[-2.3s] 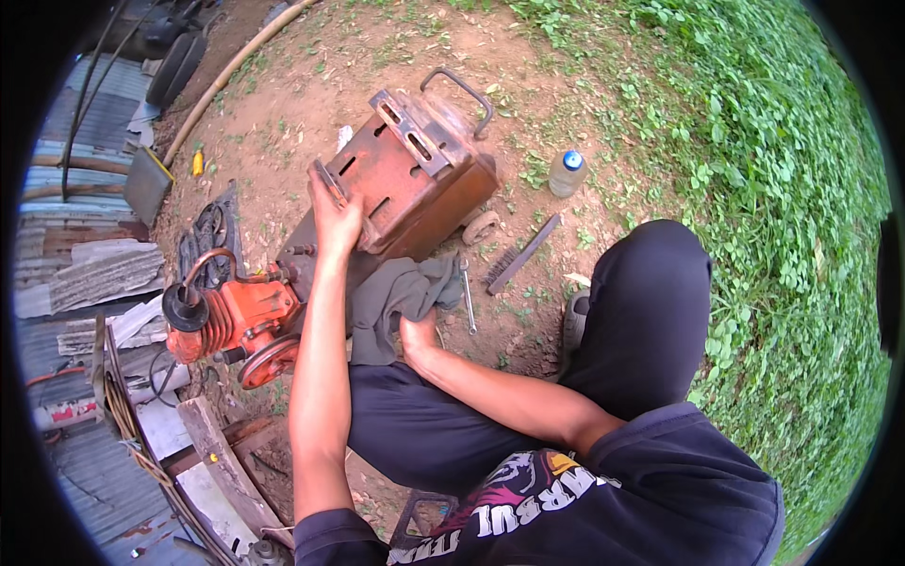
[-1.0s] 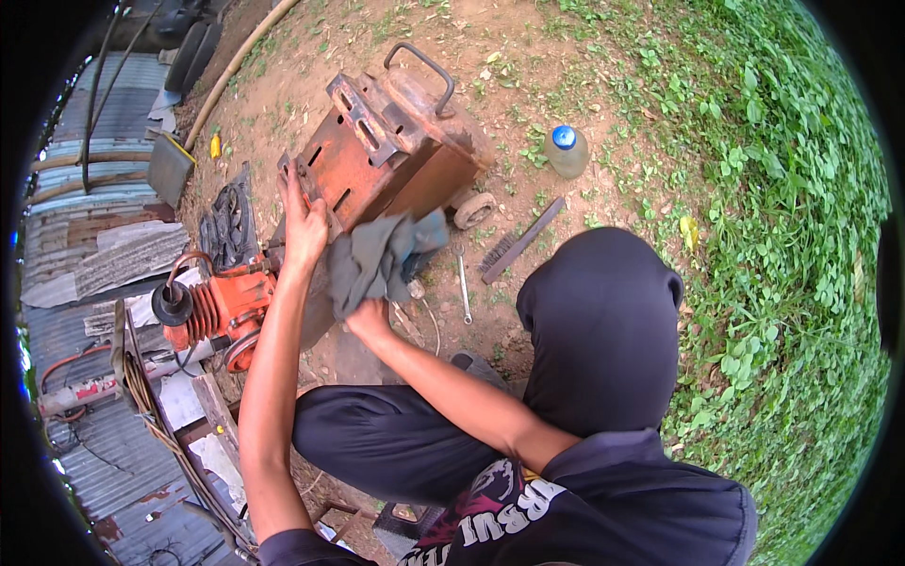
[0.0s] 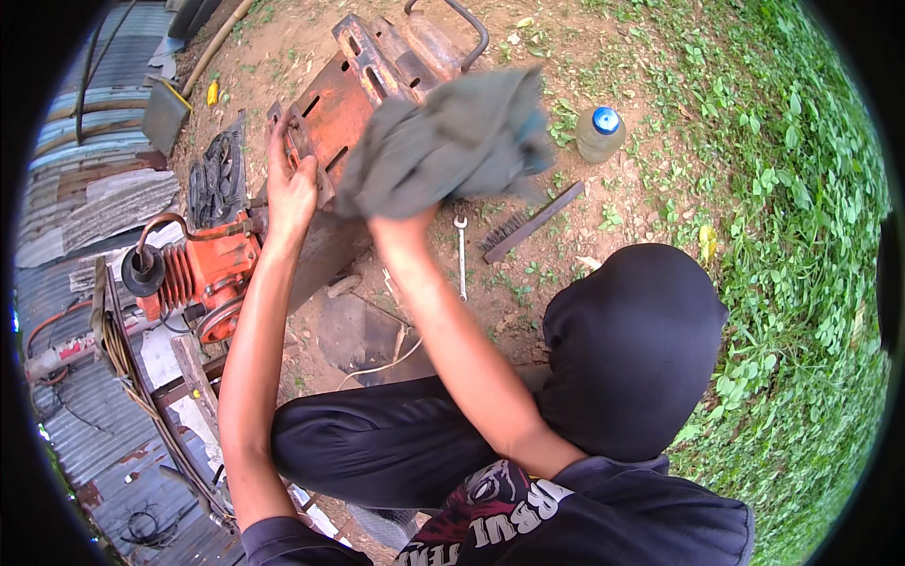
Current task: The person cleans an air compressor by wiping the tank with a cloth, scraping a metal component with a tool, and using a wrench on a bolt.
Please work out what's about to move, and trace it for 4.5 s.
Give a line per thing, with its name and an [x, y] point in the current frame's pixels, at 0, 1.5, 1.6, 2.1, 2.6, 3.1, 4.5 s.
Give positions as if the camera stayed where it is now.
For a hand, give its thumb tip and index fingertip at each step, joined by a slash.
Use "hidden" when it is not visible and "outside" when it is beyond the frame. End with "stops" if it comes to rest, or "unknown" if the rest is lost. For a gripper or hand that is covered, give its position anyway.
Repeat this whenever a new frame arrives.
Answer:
grey-green cloth rag: [445, 144] [469, 164] [467, 166] [427, 215] [393, 212] [465, 180] [471, 315]
left hand: [307, 157]/[288, 112] [306, 164]/[289, 115] [306, 163]/[290, 115] [310, 152]/[292, 111] [315, 153]/[294, 110] [319, 142]/[298, 103] [448, 329]/[466, 281]
right hand: [445, 161]/[428, 124] [430, 148]/[428, 140] [427, 149]/[429, 140] [396, 203]/[397, 189] [340, 221]/[365, 197] [423, 172]/[414, 157] [616, 172]/[659, 108]

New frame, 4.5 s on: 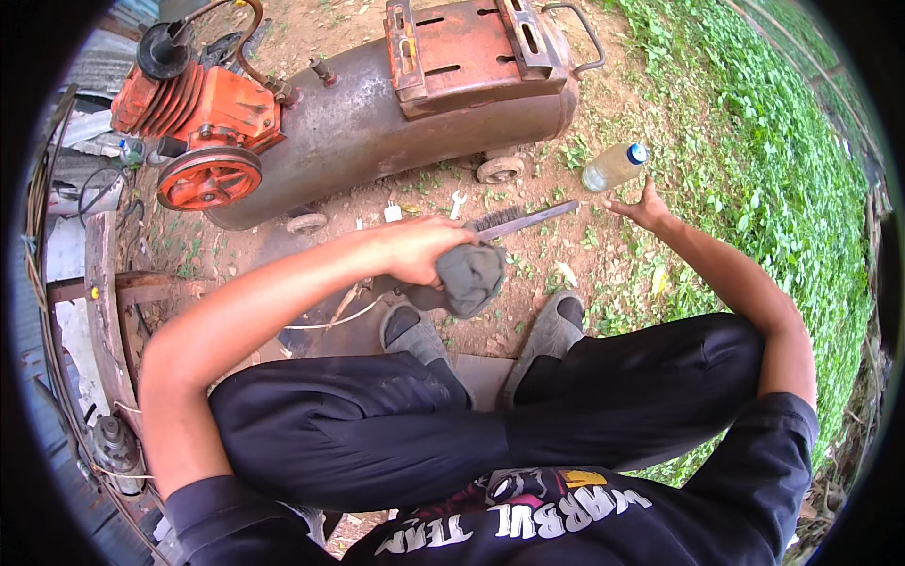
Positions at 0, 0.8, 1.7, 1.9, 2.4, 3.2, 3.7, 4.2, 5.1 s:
grey-green cloth rag: [471, 276] [447, 279] [442, 292] [442, 290] [441, 298] [431, 303] [481, 260] [621, 176] [603, 161]
clear plastic bottle with blue cap: [612, 167] [504, 231] [361, 151] [365, 150] [404, 187] [407, 220] [561, 172] [651, 162] [664, 157]
left hand: [442, 284]/[476, 242] [414, 300]/[446, 259] [409, 308]/[442, 271] [411, 304]/[443, 265] [412, 311]/[448, 270] [437, 302]/[456, 269] [466, 274]/[473, 226] [614, 196]/[604, 148] [526, 217]/[528, 192]
right hand: [609, 204]/[654, 170] [480, 216]/[488, 206] [325, 79]/[330, 121] [345, 64]/[342, 103] [366, 122]/[379, 156] [369, 182]/[399, 200] [569, 194]/[548, 150] [637, 182]/[658, 156] [582, 240]/[594, 235]

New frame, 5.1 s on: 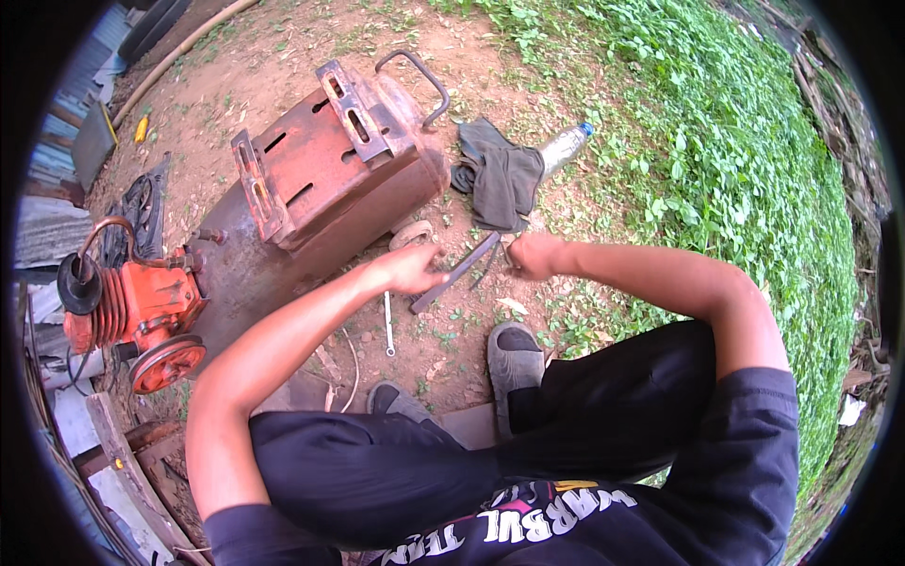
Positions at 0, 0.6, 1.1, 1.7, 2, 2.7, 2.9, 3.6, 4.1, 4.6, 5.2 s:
wire brush with dark handle: [455, 272] [445, 279] [391, 299] [296, 298] [261, 232] [304, 243] [311, 252] [291, 225] [300, 298] [282, 246] [287, 316]
left hand: [444, 278]/[439, 249] [412, 299]/[405, 285] [348, 332]/[338, 317] [217, 347]/[228, 342] [303, 328]/[302, 348] [300, 321]/[309, 320] [302, 324]/[311, 320] [305, 329]/[311, 329] [279, 346]/[286, 343] [286, 333]/[288, 324] [263, 326]/[265, 320]
right hand: [511, 268]/[522, 257] [485, 267]/[473, 251] [430, 286]/[430, 268] [328, 329]/[351, 313] [287, 276]/[306, 267] [317, 289]/[338, 273] [318, 292]/[340, 276] [307, 285]/[329, 266] [299, 333]/[317, 321] [288, 279]/[316, 297] [288, 328]/[310, 325]

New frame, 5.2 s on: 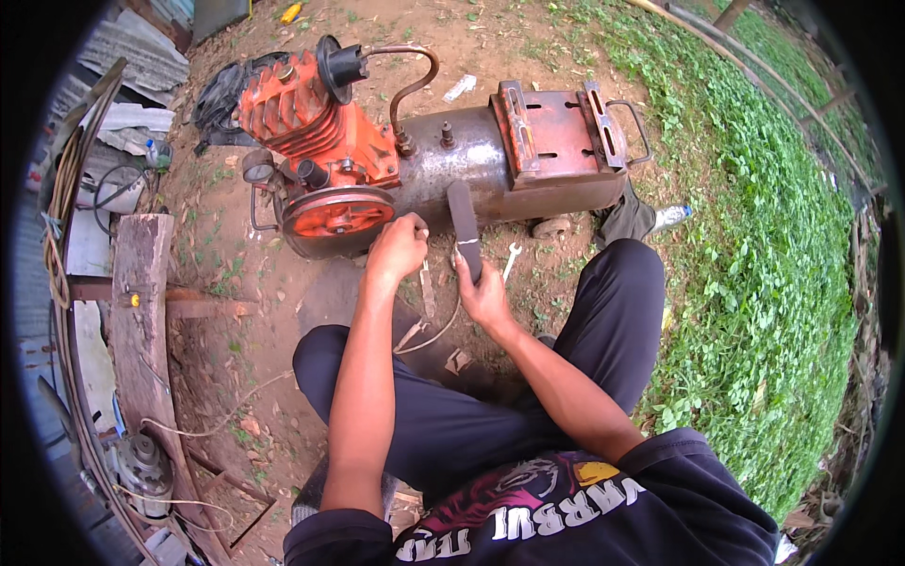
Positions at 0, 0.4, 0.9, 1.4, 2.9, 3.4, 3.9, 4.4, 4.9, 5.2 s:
wire brush with dark handle: [465, 233] [462, 204] [498, 185] [483, 172] [489, 151] [490, 148] [483, 197] [475, 190] [494, 145] [492, 184]
left hand: [424, 232]/[421, 229] [429, 227]/[422, 226] [449, 222]/[446, 217] [303, 166]/[302, 155] [313, 44]/[300, 56] [315, 44]/[300, 55] [311, 47]/[297, 54] [303, 42]/[288, 37] [314, 35]/[303, 34] [318, 36]/[301, 38]
right hand: [461, 243]/[466, 252] [458, 221]/[462, 234] [487, 211]/[492, 224] [478, 207]/[507, 172] [481, 191]/[516, 144] [481, 198]/[513, 150] [480, 226]/[504, 175] [469, 229]/[499, 183] [476, 187]/[517, 141] [481, 224]/[515, 178]

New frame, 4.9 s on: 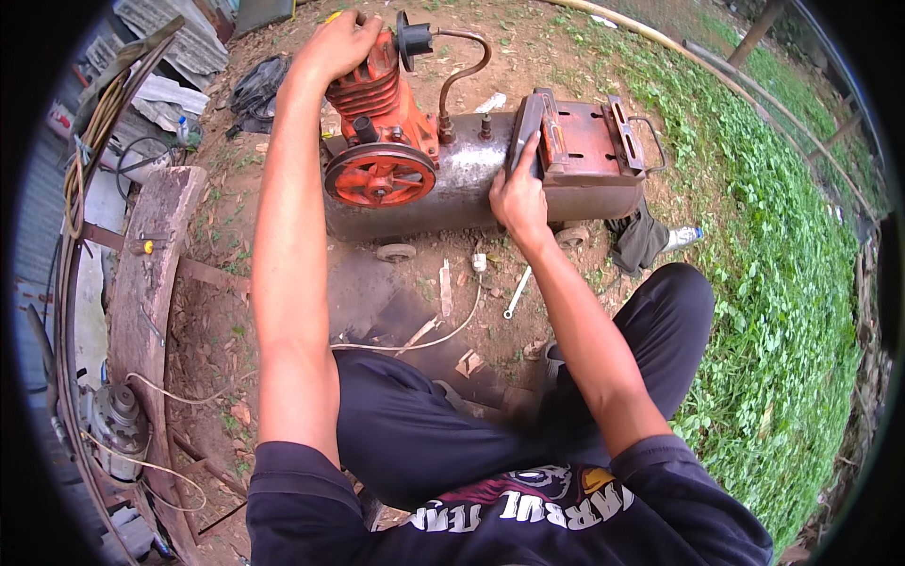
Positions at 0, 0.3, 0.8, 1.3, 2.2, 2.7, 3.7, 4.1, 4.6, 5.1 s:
wire brush with dark handle: [525, 139] [518, 180] [485, 255] [477, 314] [490, 315] stops
silver combination wrench: [519, 290] [519, 290] [519, 290] [519, 290] [519, 290] [520, 287] [537, 281] [539, 282] [531, 280] [526, 279]
left hand: [375, 21]/[362, 22] [378, 24]/[359, 26] [362, 19]/[342, 18] [359, 30]/[356, 26] [354, 36]/[366, 26] [357, 38]/[366, 28] [359, 34]/[360, 29] [360, 38]/[361, 30] stops
right hand: [502, 184]/[543, 143] [504, 221]/[540, 178] [504, 276]/[510, 237] [508, 311]/[498, 292] [524, 287]/[515, 282] [521, 288]/[513, 284] [527, 287]/[525, 284] [527, 287]/[525, 285] [513, 292]/[521, 285] [504, 294]/[520, 285]

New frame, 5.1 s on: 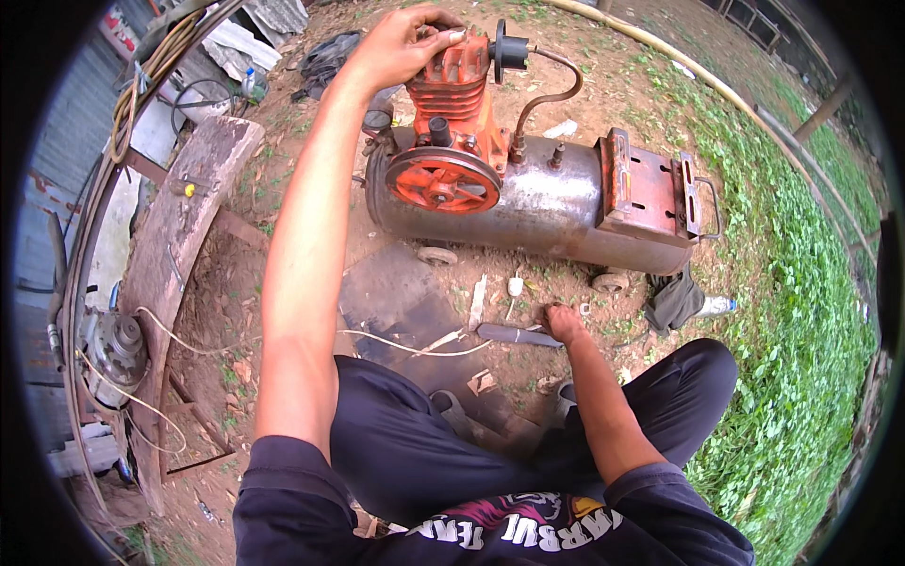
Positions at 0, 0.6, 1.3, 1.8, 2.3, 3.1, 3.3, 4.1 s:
silver combination wrench: [564, 316] [564, 320] [559, 318] [552, 315] [537, 308] [507, 221] stops
left hand: [454, 39]/[458, 28] [466, 35]/[450, 37] [454, 37]/[458, 28] outside/[453, 12] [456, 33]/[461, 25] stops
right hand: [535, 321]/[552, 316] [544, 319]/[552, 315] [542, 319]/[555, 313] [543, 309]/[556, 309] [531, 304]/[542, 302] [500, 190]/[494, 202] stops

